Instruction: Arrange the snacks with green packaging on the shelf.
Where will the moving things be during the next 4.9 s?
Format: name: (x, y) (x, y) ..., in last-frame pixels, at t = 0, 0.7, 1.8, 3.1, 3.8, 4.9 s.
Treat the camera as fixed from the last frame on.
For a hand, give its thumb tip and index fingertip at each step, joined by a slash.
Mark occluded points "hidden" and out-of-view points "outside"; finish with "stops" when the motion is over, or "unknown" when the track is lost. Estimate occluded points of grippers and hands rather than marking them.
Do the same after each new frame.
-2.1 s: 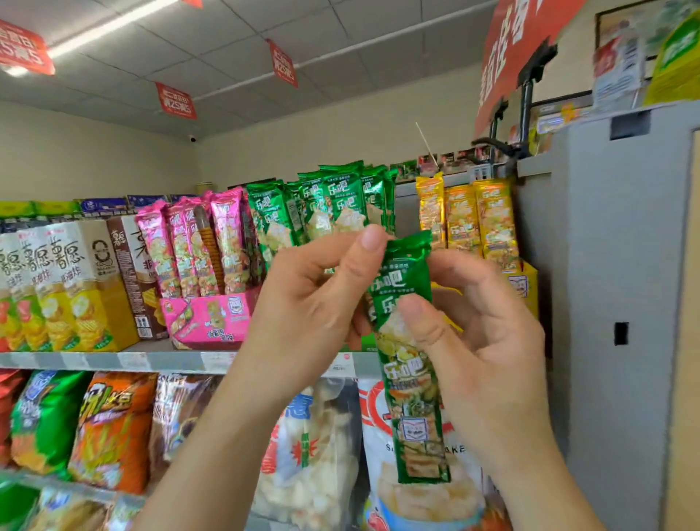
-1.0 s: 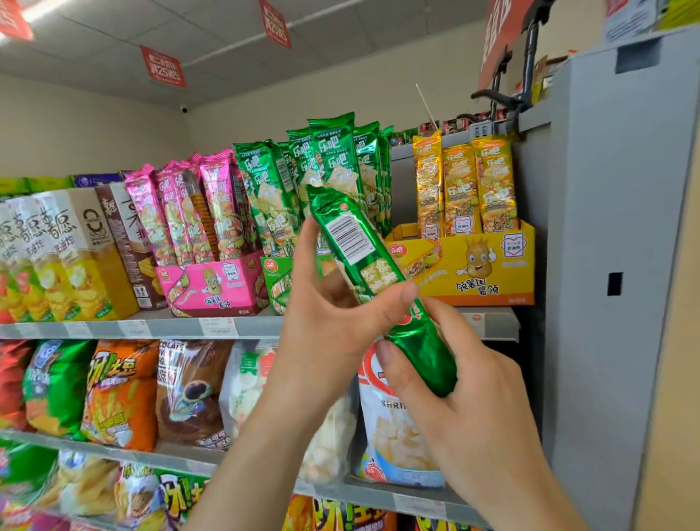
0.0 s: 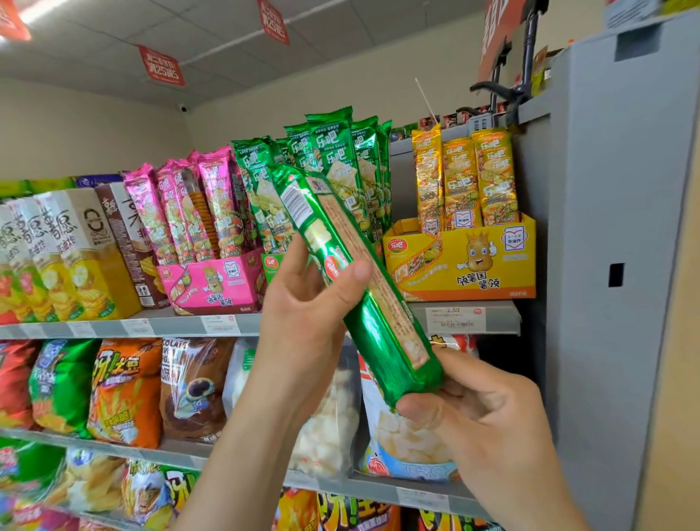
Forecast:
long green snack packet: (355, 285) (353, 254) (417, 77) (382, 179) hidden hidden
long green snack packet: hidden hidden hidden hidden (363, 140) (400, 314)
left hand: (375, 266)/(353, 227) (391, 307)/(380, 278) (329, 99)/(332, 67) (354, 160)/(350, 132) (341, 166)/(328, 116) (334, 180)/(348, 226)
right hand: (398, 412)/(389, 354) (365, 414)/(390, 342) (416, 6)/outside (393, 121)/(390, 101) (355, 88)/(360, 53) (381, 256)/(370, 206)

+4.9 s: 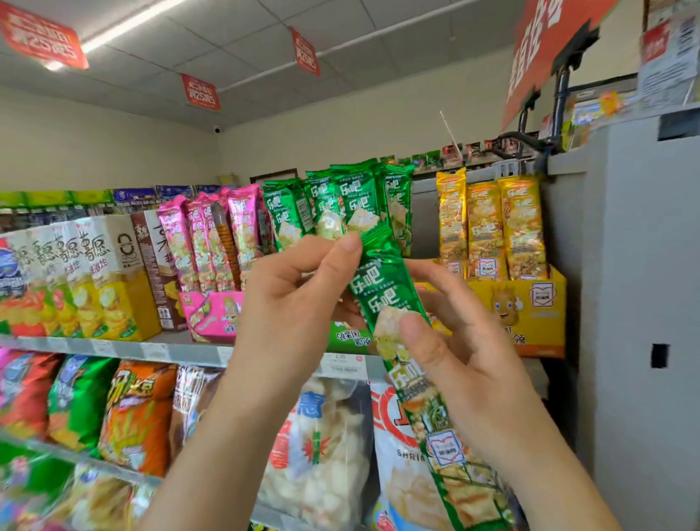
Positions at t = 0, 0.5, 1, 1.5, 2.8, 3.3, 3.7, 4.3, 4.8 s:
long green snack packet: (421, 383) (333, 388) (223, 416) (150, 417) (134, 380) (172, 398) (140, 379) (143, 404) (183, 366)
left hand: (360, 239)/(371, 281) (272, 264)/(278, 284) (213, 343)/(197, 306) (176, 431)/(189, 411) (166, 451)/(199, 424) (200, 433)/(188, 400) (167, 439)/(179, 402) (164, 417)/(191, 409) (161, 416)/(207, 380)
right hand: (403, 322)/(394, 265) (365, 416)/(336, 386) (223, 458)/(225, 418) (136, 482)/(167, 448) (152, 494)/(156, 464) (165, 516)/(186, 493) (142, 530)/(153, 475) outside (206, 521)/(194, 500)

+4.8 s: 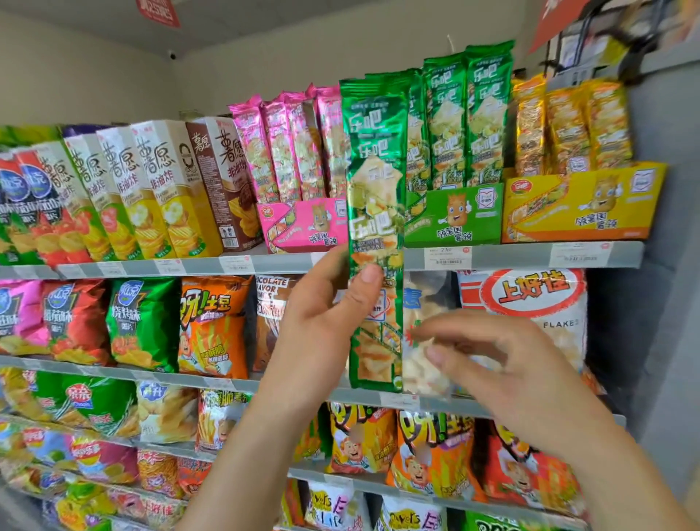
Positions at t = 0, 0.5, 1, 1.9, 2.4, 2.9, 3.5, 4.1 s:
long green snack packet: (376, 232) (550, 173) outside (491, 127) hidden hidden hidden hidden
long green snack packet: hidden hidden hidden hidden (485, 132) outside (580, 173) (452, 290)
left hand: (375, 270)/(387, 250) (525, 218)/(525, 199) (540, 41)/(506, 27) (505, 80)/(479, 56) (505, 132)/(476, 56) (541, 91)/(495, 46) (516, 31)/(540, 45) (362, 185)/(368, 179)
right hand: (421, 351)/(405, 339) (571, 86)/(607, 3) outside (494, 68)/(484, 97) (486, 87)/(479, 87) outside (573, 78)/(581, 80) (494, 306)/(455, 325)

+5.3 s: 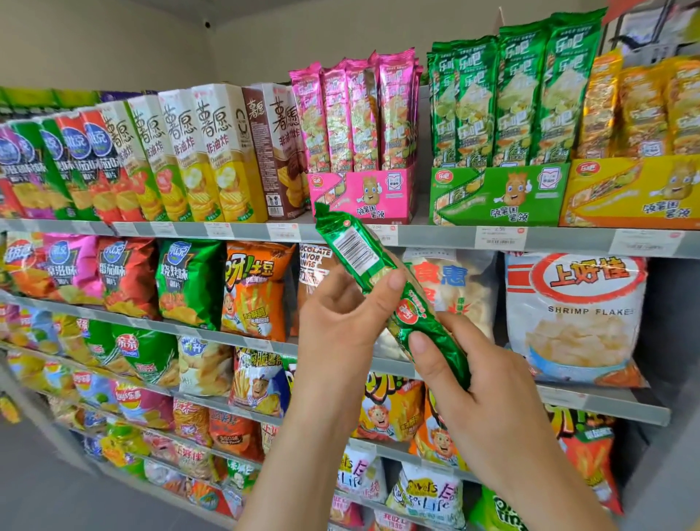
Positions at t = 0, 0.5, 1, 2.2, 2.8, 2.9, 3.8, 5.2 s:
long green snack packet: (394, 293) (365, 291) (352, 290) (369, 254) (396, 255) (411, 266) (589, 197) (594, 39)
left hand: (410, 277)/(398, 264) (370, 263)/(361, 253) (377, 298)/(372, 285) (397, 314)/(404, 293) (416, 324)/(421, 305) (432, 333)/(441, 318) (571, 289)/(535, 289) (576, 66)/(567, 36)
right hand: (415, 338)/(408, 338) (431, 354)/(400, 351) (423, 341)/(389, 327) (411, 339)/(408, 327) (433, 356)/(458, 358) (440, 360)/(454, 363) (600, 173)/(646, 102) (583, 45)/(621, 20)

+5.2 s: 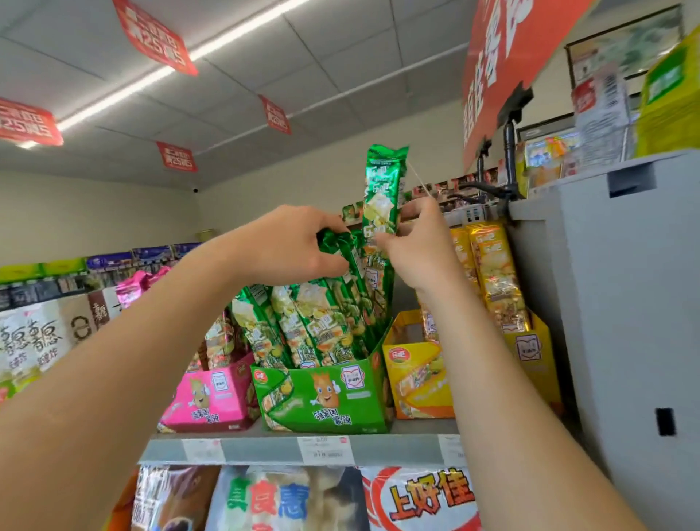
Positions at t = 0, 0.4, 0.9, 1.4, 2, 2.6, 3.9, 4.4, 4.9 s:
long green snack packet: (382, 224) (374, 279) (370, 280) hidden hidden hidden hidden hidden hidden
long green snack packet: (293, 323) (293, 323) (293, 323) (293, 323) (286, 256) (221, 377) outside outside outside
left hand: (351, 260)/(351, 228) (354, 291)/(363, 229) (323, 290)/(352, 250) (340, 282)/(344, 209) (291, 215)/(276, 184) (187, 249)/(169, 279) (233, 524)/(232, 489) outside/(245, 528) (188, 510)/(221, 484)
right hand: (373, 231)/(399, 207) (365, 272)/(368, 261) (384, 287)/(386, 301) (320, 234)/(342, 202) (331, 259)/(331, 209) (243, 439)/(246, 380) outside outside outside

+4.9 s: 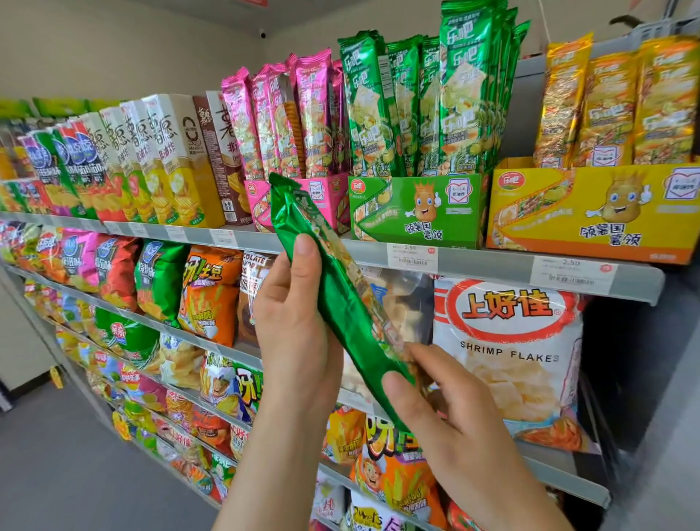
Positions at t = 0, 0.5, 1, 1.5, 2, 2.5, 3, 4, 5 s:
long green snack packet: (345, 301) (364, 287) (350, 274) (352, 267) (345, 251) (403, 225) (395, 149) (391, 6) (421, 111)
left hand: (316, 244)/(335, 244) (405, 314)/(409, 299) (359, 291)/(374, 276) (377, 302)/(392, 298) (356, 307)/(382, 319) (372, 290)/(376, 262) (406, 213)/(381, 224) outside (411, 29)/(451, 23)
right hand: (386, 377)/(369, 354) (428, 344)/(414, 297) (384, 380)/(390, 336) (401, 383)/(405, 343) (403, 377)/(401, 380) (374, 260)/(420, 160) (375, 83)/(405, 7) (459, 32)/outside (429, 25)/(428, 24)

